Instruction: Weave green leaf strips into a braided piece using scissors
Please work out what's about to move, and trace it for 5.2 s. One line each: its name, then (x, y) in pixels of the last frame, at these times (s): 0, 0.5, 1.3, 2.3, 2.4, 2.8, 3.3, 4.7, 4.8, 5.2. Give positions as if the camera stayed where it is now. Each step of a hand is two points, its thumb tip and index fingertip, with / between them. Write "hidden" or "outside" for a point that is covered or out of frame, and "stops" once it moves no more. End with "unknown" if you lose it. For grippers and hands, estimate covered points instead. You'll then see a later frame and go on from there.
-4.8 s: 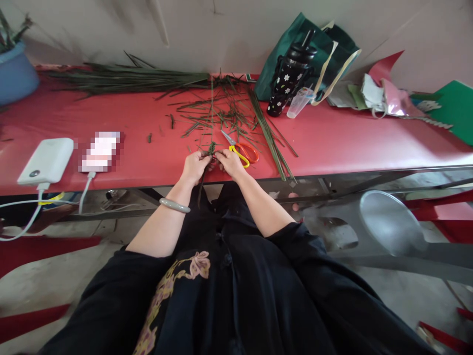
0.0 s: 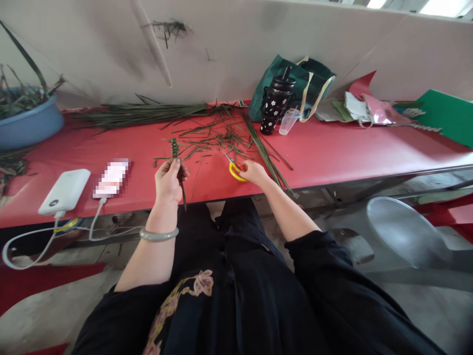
braided green leaf piece: (176, 155) (180, 155) (195, 160) (197, 163) (197, 163) (188, 151) (199, 135) (197, 133) (197, 133) (192, 144)
red and yellow handled scissors: (235, 167) (228, 188) (221, 188) (222, 190) (223, 190) (235, 181) (237, 163) (236, 163) (236, 164) (229, 173)
left hand: (180, 158)/(179, 163) (184, 160)/(182, 165) (198, 167)/(197, 171) (199, 169)/(198, 172) (199, 169)/(198, 172) (193, 159)/(190, 159) (203, 142)/(200, 141) (204, 137)/(204, 139) (202, 137)/(202, 139) (198, 148)/(198, 146)
right hand: (238, 172)/(241, 167) (224, 193)/(222, 185) (219, 177)/(214, 184) (222, 179)/(215, 186) (222, 179)/(216, 186) (226, 187)/(228, 178) (234, 172)/(236, 157) (231, 168)/(235, 157) (230, 171)/(237, 159) (230, 173)/(231, 165)

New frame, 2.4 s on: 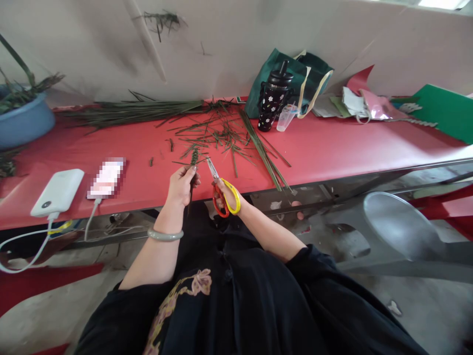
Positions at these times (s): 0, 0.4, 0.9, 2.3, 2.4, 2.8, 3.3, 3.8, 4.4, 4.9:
braided green leaf piece: (194, 162) (184, 150) (195, 133) (193, 131) (193, 131) (188, 142) (209, 152) (212, 156) (216, 158) (206, 154)
red and yellow handled scissors: (220, 188) (232, 179) (234, 161) (233, 161) (233, 162) (227, 171) (224, 175) stops
left hand: (196, 168)/(195, 171) (190, 158)/(187, 157) (199, 140)/(196, 139) (200, 135)/(200, 137) (198, 135)/(198, 138) (194, 146)/(195, 144) (211, 159)/(214, 158) (214, 163)/(215, 160) (217, 166)/(217, 164) (212, 162)/(210, 164)
right hand: (219, 178)/(213, 185) (223, 186)/(225, 177) (232, 171)/(233, 155) (228, 166)/(232, 155) (228, 169)/(234, 157) (227, 171)/(228, 163) (210, 155)/(209, 155) (214, 154)/(216, 157) (218, 158)/(218, 161) (212, 170)/(211, 170)

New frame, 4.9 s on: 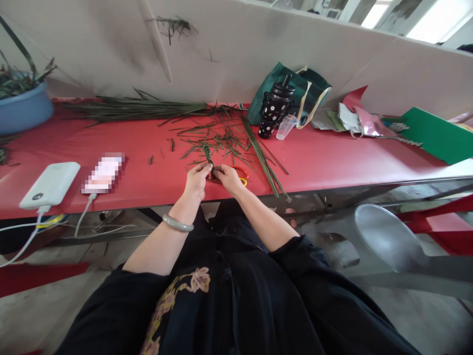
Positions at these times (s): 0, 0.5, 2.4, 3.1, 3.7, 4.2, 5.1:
braided green leaf piece: (208, 157) (212, 157) (209, 162) (216, 164) (214, 168) (214, 166) (211, 165)
right hand: (212, 172)/(211, 172) (214, 173)/(214, 172) (211, 180)/(209, 178) (220, 163)/(218, 162) (217, 165)/(214, 163) (217, 164)/(216, 162) (216, 167)/(214, 160)

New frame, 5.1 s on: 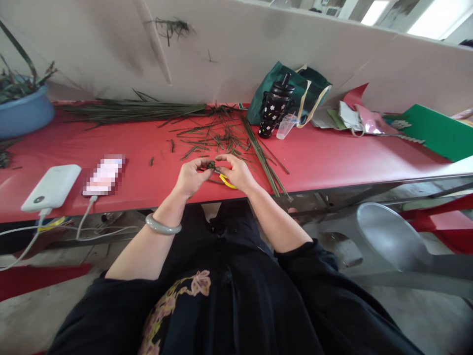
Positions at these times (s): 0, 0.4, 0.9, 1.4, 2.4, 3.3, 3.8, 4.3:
braided green leaf piece: (211, 166) (212, 167) (212, 167) (216, 164) (222, 160) (208, 159) stops
left hand: (214, 170)/(214, 163) (214, 172)/(216, 164) (214, 174)/(218, 166) (213, 170)/(218, 163) (206, 164)/(204, 155) (213, 167)/(213, 165) (215, 170)/(211, 168) (214, 170)/(210, 168)
right hand: (216, 168)/(214, 161) (216, 170)/(214, 168) (217, 171)/(216, 168) (217, 168)/(214, 166) (226, 161)/(224, 163) (215, 171)/(214, 167) (213, 174)/(212, 174) (214, 175)/(213, 173)

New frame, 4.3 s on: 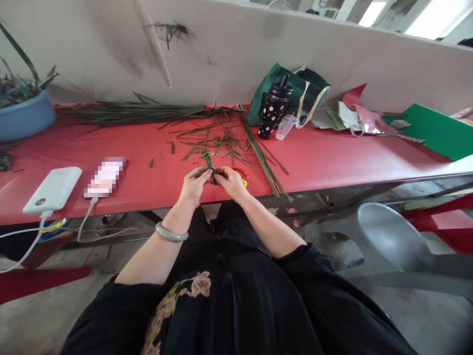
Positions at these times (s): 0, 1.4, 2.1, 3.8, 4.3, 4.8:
braided green leaf piece: (209, 163) (213, 164) (213, 165) (209, 155) (208, 154) (208, 150)
left hand: (213, 171)/(209, 169) (212, 169)/(210, 172) (212, 167)/(210, 171) (207, 156)/(206, 159) stops

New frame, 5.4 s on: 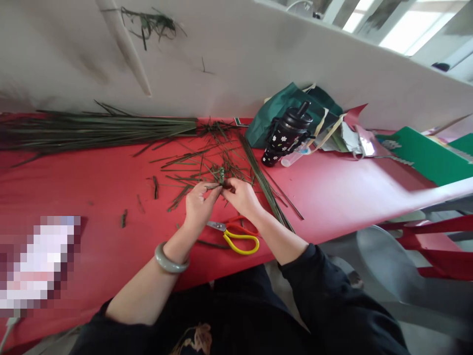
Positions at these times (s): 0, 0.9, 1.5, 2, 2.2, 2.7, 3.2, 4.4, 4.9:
braided green leaf piece: (222, 178) (232, 121) (225, 127) hidden hidden hidden hidden hidden hidden
left hand: (219, 188)/(220, 187) (216, 192)/(217, 194) (214, 192)/(216, 194) (217, 193)/(218, 196) (216, 193)/(217, 196) (206, 194)/(206, 195) (208, 206)/(208, 205) unknown
right hand: (221, 191)/(219, 190) (238, 123)/(236, 121) (233, 129)/(230, 126) (250, 179)/(248, 175) (261, 199)/(261, 191) (273, 197)/(272, 195) (276, 204)/(275, 201) (250, 233)/(246, 226) (273, 212)/(273, 205)

